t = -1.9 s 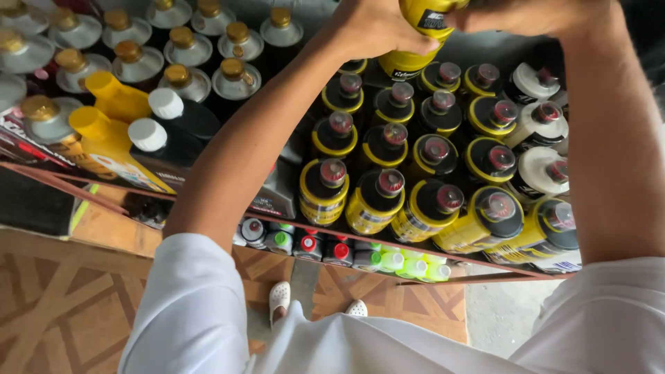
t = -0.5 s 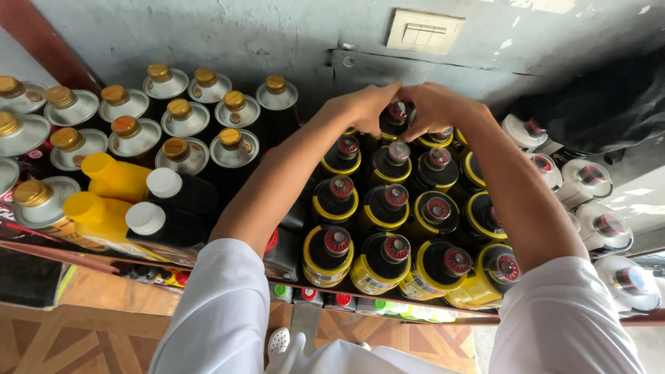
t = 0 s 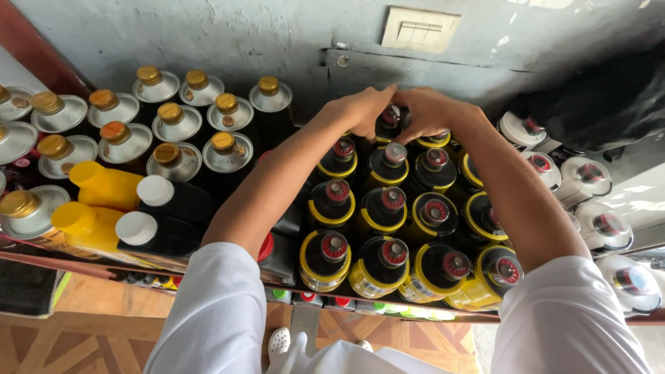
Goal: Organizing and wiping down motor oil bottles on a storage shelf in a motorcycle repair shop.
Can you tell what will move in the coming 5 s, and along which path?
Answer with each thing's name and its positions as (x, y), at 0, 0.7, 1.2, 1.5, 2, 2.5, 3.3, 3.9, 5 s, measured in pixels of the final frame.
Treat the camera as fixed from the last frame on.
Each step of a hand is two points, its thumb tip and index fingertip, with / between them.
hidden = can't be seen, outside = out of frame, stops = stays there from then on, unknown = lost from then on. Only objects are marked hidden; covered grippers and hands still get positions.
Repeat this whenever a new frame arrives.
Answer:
yellow and black oil bottle: (434, 274) (434, 274) (434, 274) (434, 274) (434, 274) (437, 290) outside (392, 355) (441, 342)
dark olive wiping cloth: hidden (447, 98) (608, 248) (558, 311) hidden hidden outside (473, 371) outside
left hand: (370, 142)/(391, 86) (370, 123)/(391, 87) (364, 258)/(385, 206) (473, 319)/(493, 293) outside/(358, 364) outside/(390, 351) outside/(441, 365) outside/(395, 337) outside/(455, 353)
right hand: (397, 149)/(391, 113) (439, 114)/(431, 85) (574, 251)/(586, 223) (516, 297)/(534, 267) (412, 294)/(462, 252) (412, 306)/(473, 277) outside outside/(491, 351) outside

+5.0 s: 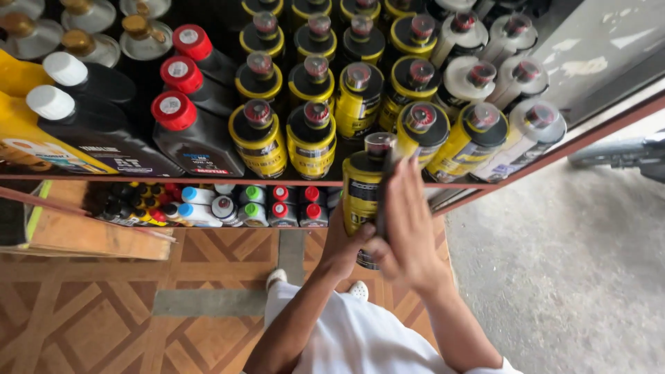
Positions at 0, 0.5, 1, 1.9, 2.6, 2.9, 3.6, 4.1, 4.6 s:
yellow and black oil bottle: (368, 197) (354, 192) (343, 181) (342, 203) (360, 186) (328, 181) (318, 191) (307, 198) (356, 192)
dark olive wiping cloth: (384, 197) (376, 189) (342, 209) (358, 214) (362, 246) (333, 242) (327, 249) (323, 253) (351, 261)
left hand: (382, 229)/(373, 195) (365, 222)/(357, 183) (328, 192)/(333, 171) (333, 228)/(341, 185) (340, 214)/(336, 156) (345, 220)/(317, 154) (311, 210)/(324, 181) (302, 221)/(315, 189) (361, 247)/(337, 149)
right hand: (368, 247)/(389, 178) (345, 226)/(380, 170) (315, 250)/(321, 216) (351, 223)/(374, 160) (327, 237)/(395, 213) (308, 268)/(365, 211) (329, 266)/(334, 221) (299, 268)/(343, 210) (337, 227)/(380, 228)

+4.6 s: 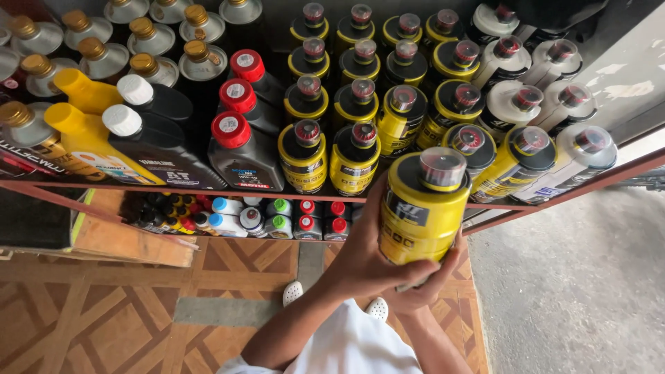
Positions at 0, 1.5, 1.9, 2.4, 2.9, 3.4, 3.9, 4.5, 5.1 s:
yellow and black oil bottle: (421, 213) (384, 223) (413, 214) (387, 218) (393, 225) (399, 221) (401, 219) (392, 228) (382, 224)
dark olive wiping cloth: (414, 283) (399, 277) (426, 273) (405, 209) (426, 221) (432, 268) (428, 246) (438, 211) (419, 214)
left hand: (428, 269)/(402, 168) (374, 236)/(391, 194) (435, 258)/(393, 169) (403, 236)/(381, 181) (396, 248)/(383, 187) (397, 250)/(389, 176) (410, 252)/(388, 178) (403, 249)/(379, 178) (384, 244)/(369, 182)
right hand: (393, 245)/(450, 251) (362, 296)/(419, 234) (377, 272)/(445, 241) (389, 272)/(400, 197) (411, 255)/(430, 174) (374, 279)/(436, 233) (403, 279)/(437, 204) (410, 254)/(437, 179) (391, 255)/(416, 178)

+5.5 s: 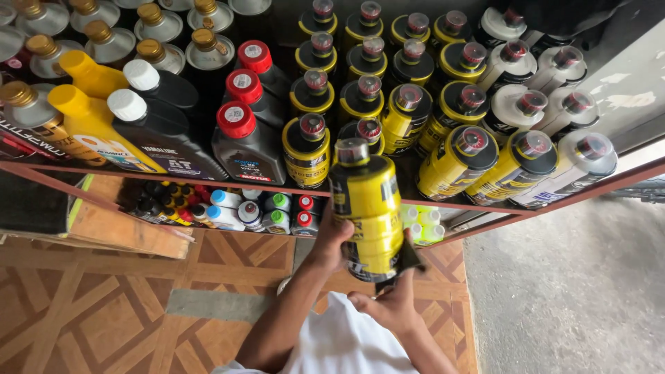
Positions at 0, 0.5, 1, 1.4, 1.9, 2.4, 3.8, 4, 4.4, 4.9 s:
yellow and black oil bottle: (367, 213) (402, 215) (383, 215) (373, 207) (375, 215) (409, 207) (376, 183) (383, 191) (389, 200) (395, 208)
dark olive wiping cloth: (405, 262) (428, 267) (419, 231) (371, 264) (416, 239) (432, 251) (388, 259) (391, 264) (400, 265) (439, 212)
left hand: (356, 231)/(368, 195) (402, 250)/(391, 181) (390, 234)/(378, 178) (371, 228)/(364, 182) (378, 236)/(365, 194) (426, 243)/(392, 171) (401, 221)/(363, 158) (399, 235)/(371, 163) (403, 239)/(372, 169) (409, 239)/(381, 178)
right hand: (352, 299)/(403, 232) (368, 256)/(434, 232) (385, 272)/(417, 204) (364, 298)/(385, 249) (363, 292)/(416, 213) (375, 246)/(434, 219) (419, 279)/(384, 226) (431, 271)/(378, 232) (422, 266)/(379, 235) (396, 233)/(427, 182)

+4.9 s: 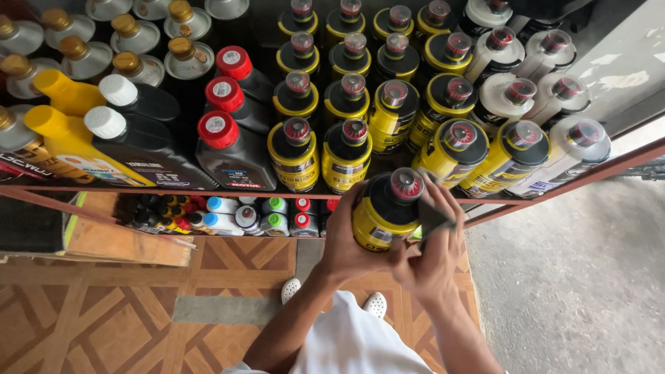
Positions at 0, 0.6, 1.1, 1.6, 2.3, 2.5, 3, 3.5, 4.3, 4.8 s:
yellow and black oil bottle: (388, 213) (382, 226) (401, 254) (378, 226) (389, 220) (387, 224) (355, 220) (380, 194) (402, 139) (392, 145)
dark olive wiping cloth: (431, 217) (420, 242) (405, 206) (420, 218) (445, 217) (404, 194) (409, 214) (430, 209) hidden hidden
left hand: (403, 243)/(372, 183) (408, 262)/(374, 196) (395, 300)/(400, 219) (391, 265)/(371, 204) (398, 261)/(382, 196) (395, 264)/(385, 202) (361, 263)/(357, 200) (396, 241)/(388, 167) (384, 169)/(417, 82) (372, 166)/(413, 96)
right hand: (389, 241)/(419, 186) (423, 268)/(412, 221) (440, 265)/(382, 225) (408, 238)/(411, 197) (462, 212)/(440, 185) (408, 209)/(392, 192) (429, 205)/(402, 192) (374, 241)/(401, 163) (409, 167)/(416, 128) (395, 170)/(412, 129)

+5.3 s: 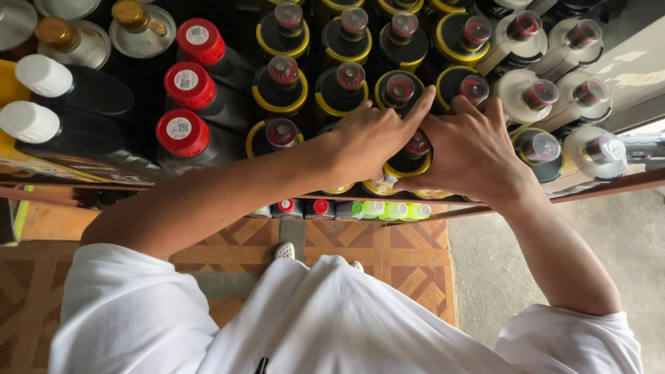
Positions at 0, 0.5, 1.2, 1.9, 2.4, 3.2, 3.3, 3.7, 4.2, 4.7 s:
yellow and black oil bottle: (398, 93) (398, 93) (406, 91) (485, 53) (416, 181) (389, 238) (387, 238) (368, 225) (374, 211) (367, 202)
dark olive wiping cloth: hidden hidden hidden (580, 40) (553, 156) (431, 183) (432, 181) (424, 211) (471, 213) (380, 221)
left hand: (371, 164)/(429, 87) (381, 121)/(394, 28) (394, 127)/(394, 41) (463, 132)/outside (405, 260)/(404, 139) (365, 288)/(402, 201) (364, 288)/(399, 211) (354, 282)/(378, 215) (369, 261)/(382, 185) (366, 243)/(364, 169)
right hand: (396, 184)/(427, 138) (444, 125)/(398, 71) (427, 123)/(392, 67) (478, 125)/outside (543, 200)/(618, 121) (438, 198)/(422, 164) (432, 194)/(420, 162) (440, 220)/(434, 202) (490, 247)/(492, 211) (360, 274)/(395, 193)

